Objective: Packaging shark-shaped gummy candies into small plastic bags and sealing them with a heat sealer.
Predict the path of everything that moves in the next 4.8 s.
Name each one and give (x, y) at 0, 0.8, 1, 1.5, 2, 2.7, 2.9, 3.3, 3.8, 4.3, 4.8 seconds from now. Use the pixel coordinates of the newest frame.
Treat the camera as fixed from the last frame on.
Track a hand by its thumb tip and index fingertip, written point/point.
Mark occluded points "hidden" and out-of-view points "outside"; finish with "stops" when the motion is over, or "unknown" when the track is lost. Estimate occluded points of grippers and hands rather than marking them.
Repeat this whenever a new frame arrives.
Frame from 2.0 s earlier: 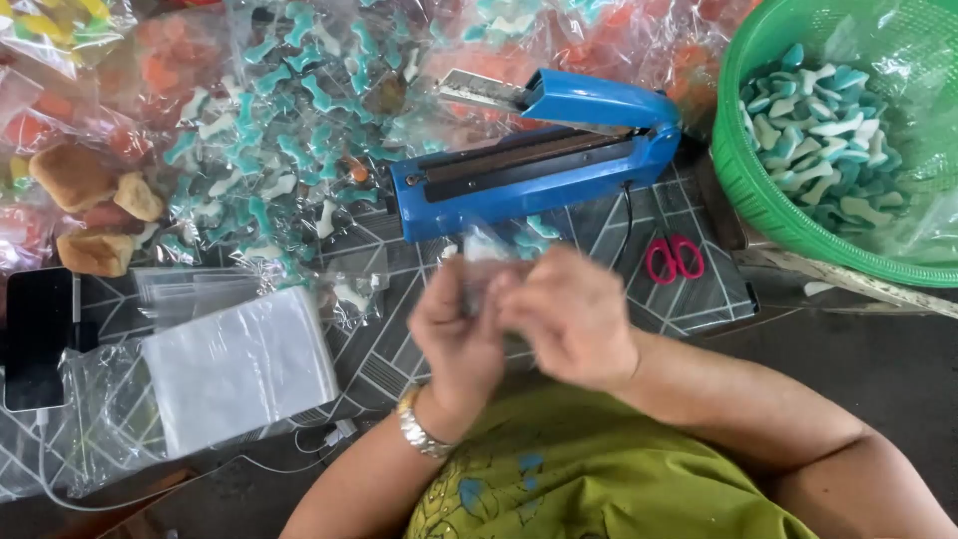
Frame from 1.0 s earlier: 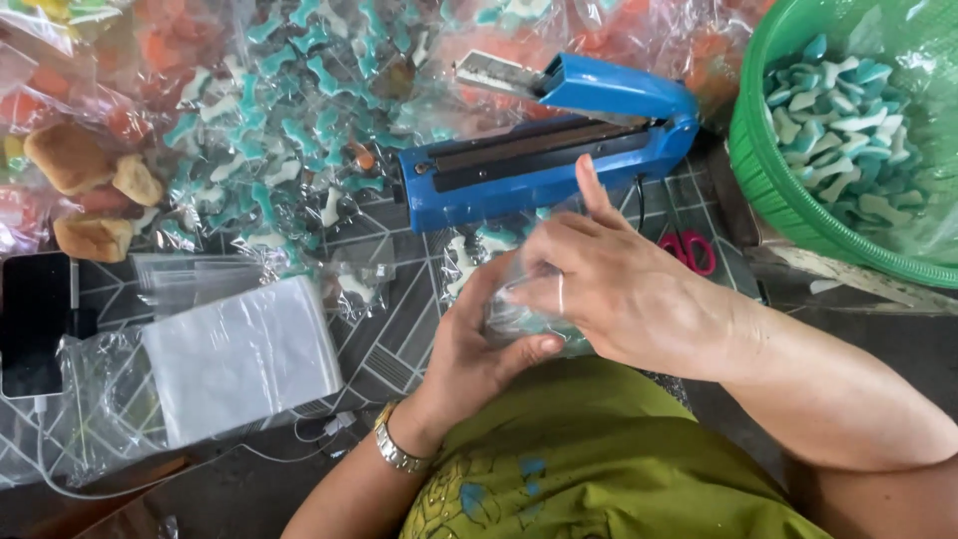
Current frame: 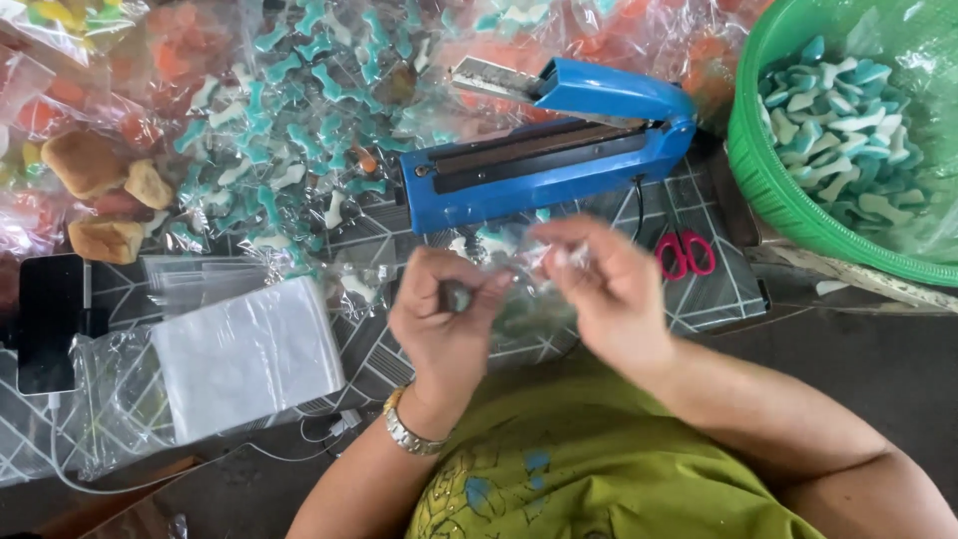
clear plastic bag of gummy candies: (524, 292) (529, 296) (531, 314) (524, 317) (525, 315) (534, 271) (522, 262) (515, 263) (520, 238) (506, 224) (534, 230)
left hand: (513, 269)/(482, 281) (544, 336)/(521, 276) (531, 354)/(509, 289) (519, 356)/(494, 280) (535, 343)/(515, 284) (487, 263)/(491, 228) (472, 270)/(489, 300) (460, 251)/(478, 253) (465, 231)/(470, 228) (522, 247)/(515, 257) (534, 227)/(522, 225)
right hand: (550, 258)/(535, 241) (597, 241)/(592, 241) (649, 275)/(627, 281) (624, 287)/(596, 285) (576, 288)/(568, 276) (596, 222)/(577, 237) (582, 225)/(566, 248) (513, 301)/(512, 253) (528, 301)/(528, 269) (542, 255)/(578, 184) (523, 231)/(485, 173)

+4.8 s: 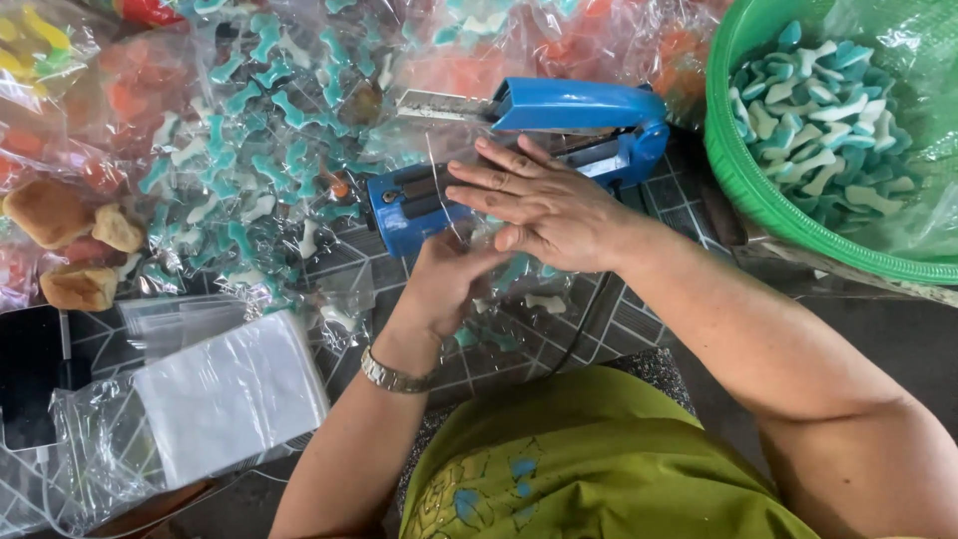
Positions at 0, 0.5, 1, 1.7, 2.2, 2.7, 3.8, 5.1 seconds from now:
clear plastic bag of gummy candies: (509, 247) (506, 251) (499, 249) (504, 246) (509, 242) (506, 238) (506, 239) (516, 217)
left hand: (510, 244)/(499, 239) (526, 256)/(518, 261) (516, 252)/(512, 257) (484, 238)/(512, 260) (513, 265)/(513, 248) (530, 250)/(525, 258) (529, 246)/(530, 249) (486, 209)/(515, 234)
right hand: (494, 254)/(454, 193) (466, 232)/(431, 183) (466, 263)/(422, 218) (462, 228)/(419, 186) (459, 211)/(422, 171) (459, 213)/(419, 171) (459, 212)/(419, 173) (540, 189)/(547, 217)

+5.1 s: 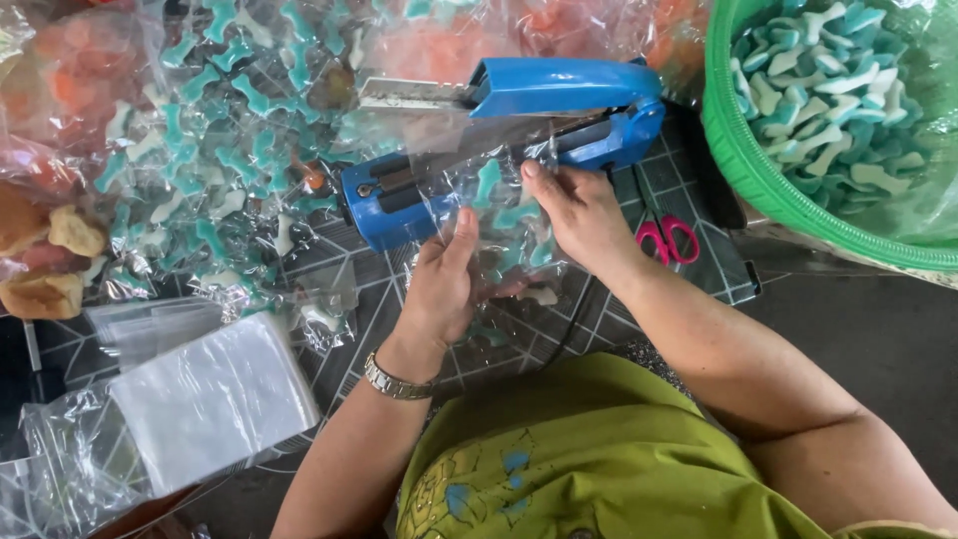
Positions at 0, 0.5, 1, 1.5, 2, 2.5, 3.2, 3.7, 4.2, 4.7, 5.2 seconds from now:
clear plastic bag of gummy candies: (501, 207) (507, 212) (509, 212) (511, 215) (509, 220) (510, 217) (513, 214) (511, 212) (510, 211) (518, 217) (520, 220)
left hand: (468, 201)/(501, 223) (476, 212)/(517, 230) (483, 216)/(520, 231) (486, 218)/(523, 225) (521, 253)/(531, 231) (524, 259)/(532, 241) (523, 256)/(537, 265) (521, 255)/(537, 255) (519, 251)/(536, 249) (518, 245)/(539, 255) (517, 238)/(532, 250)

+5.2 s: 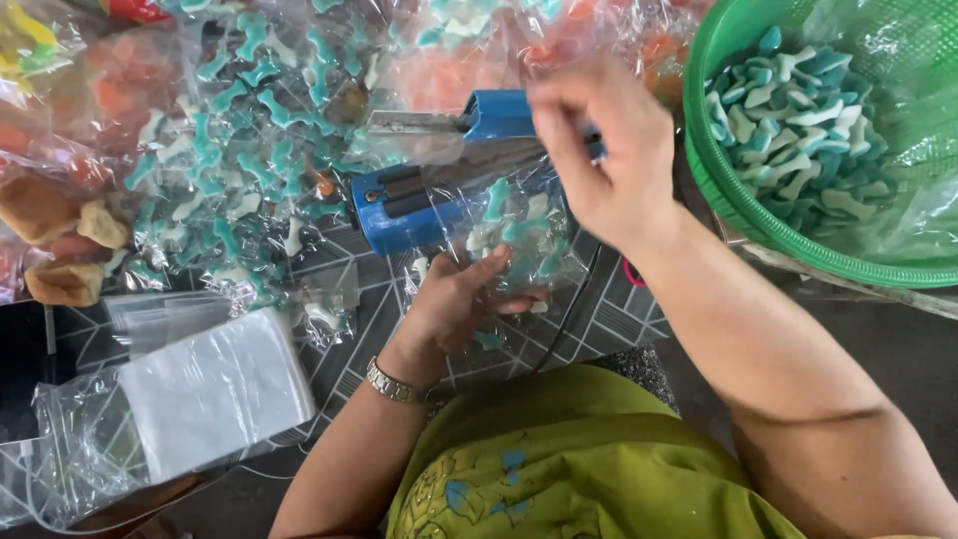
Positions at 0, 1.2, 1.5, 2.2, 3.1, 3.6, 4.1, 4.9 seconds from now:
clear plastic bag of gummy candies: (512, 228) (501, 230) (502, 220) (495, 272) (494, 283) outside hidden hidden
left hand: (509, 245)/(524, 259) (515, 247)/(516, 244) (521, 270)/(505, 239) (495, 305)/(486, 300) (472, 307)/(483, 322) (416, 300)/(418, 271) (301, 288)/(303, 278) (238, 348)/(243, 342)
right hand: (543, 104)/(530, 107) (555, 204)/(531, 145) (567, 187)/(547, 160) (497, 312)/(508, 288) (492, 317)/(492, 283) outside (499, 314)/(483, 302) (490, 362)/(471, 342)

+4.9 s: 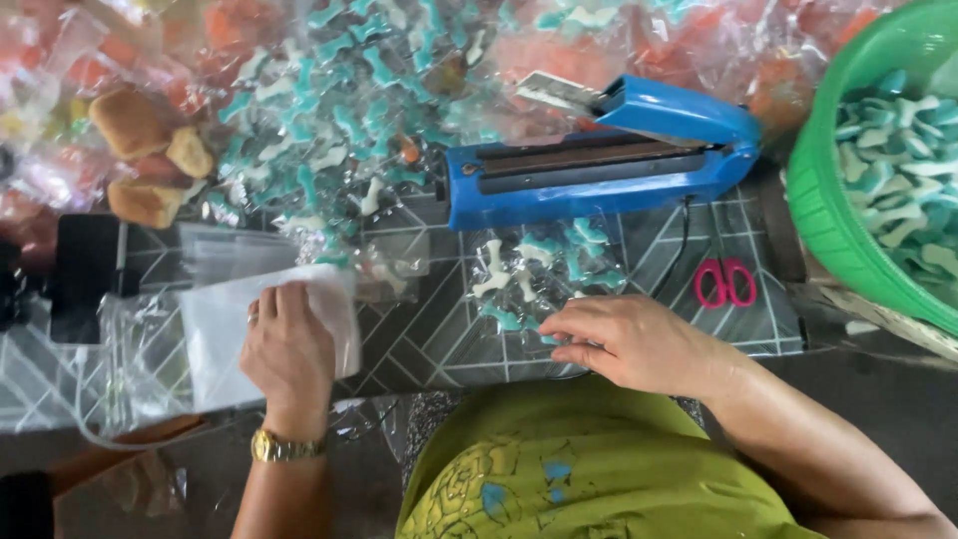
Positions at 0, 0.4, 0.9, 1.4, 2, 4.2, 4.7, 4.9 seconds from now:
empty clear plastic bag: (269, 337) (271, 339) (269, 341) (557, 323) (692, 255) (731, 289) (717, 305) (720, 297)
left hand: (298, 296)/(301, 292) (357, 311)/(324, 291) (367, 318)/(364, 324) (334, 298)/(344, 286) (166, 231)/(106, 177) unknown
right hand: (556, 354)/(538, 331) (560, 370)/(543, 348) (558, 377)/(539, 338) (634, 312)/(608, 314) (751, 272)/(736, 272) (793, 296)/(769, 295) (774, 310)/(753, 312) (779, 306)/(755, 308)

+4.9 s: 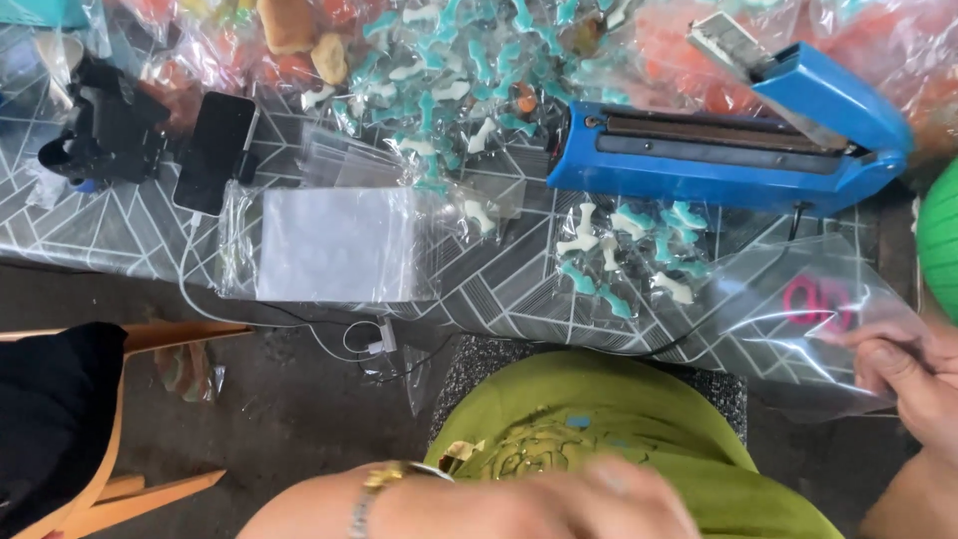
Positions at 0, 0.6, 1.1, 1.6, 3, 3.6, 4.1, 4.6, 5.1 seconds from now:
empty clear plastic bag: (805, 322) (812, 290) (672, 281) (647, 263) (576, 305) (588, 293) (616, 287) (619, 287) (635, 287)
wrapped shark gummy candy: hidden hidden hidden hidden (690, 225) (748, 217) (662, 227) (720, 218) (693, 214)
left hand: outside (495, 387)/(475, 382) (610, 228)/(622, 198) (564, 244)/(558, 192) (557, 250)/(560, 239) (599, 226)/(606, 221) (608, 221)/(619, 188) (605, 226)/(618, 190) (616, 245)/(639, 202)
right hand: (872, 342)/(841, 341) (868, 315)/(844, 313) (723, 295)/(705, 297) (740, 261)/(723, 298) (700, 253)/(697, 213) (760, 232)/(763, 200) (691, 248)/(707, 203) (748, 222)/(763, 181) (729, 226)/(751, 181)

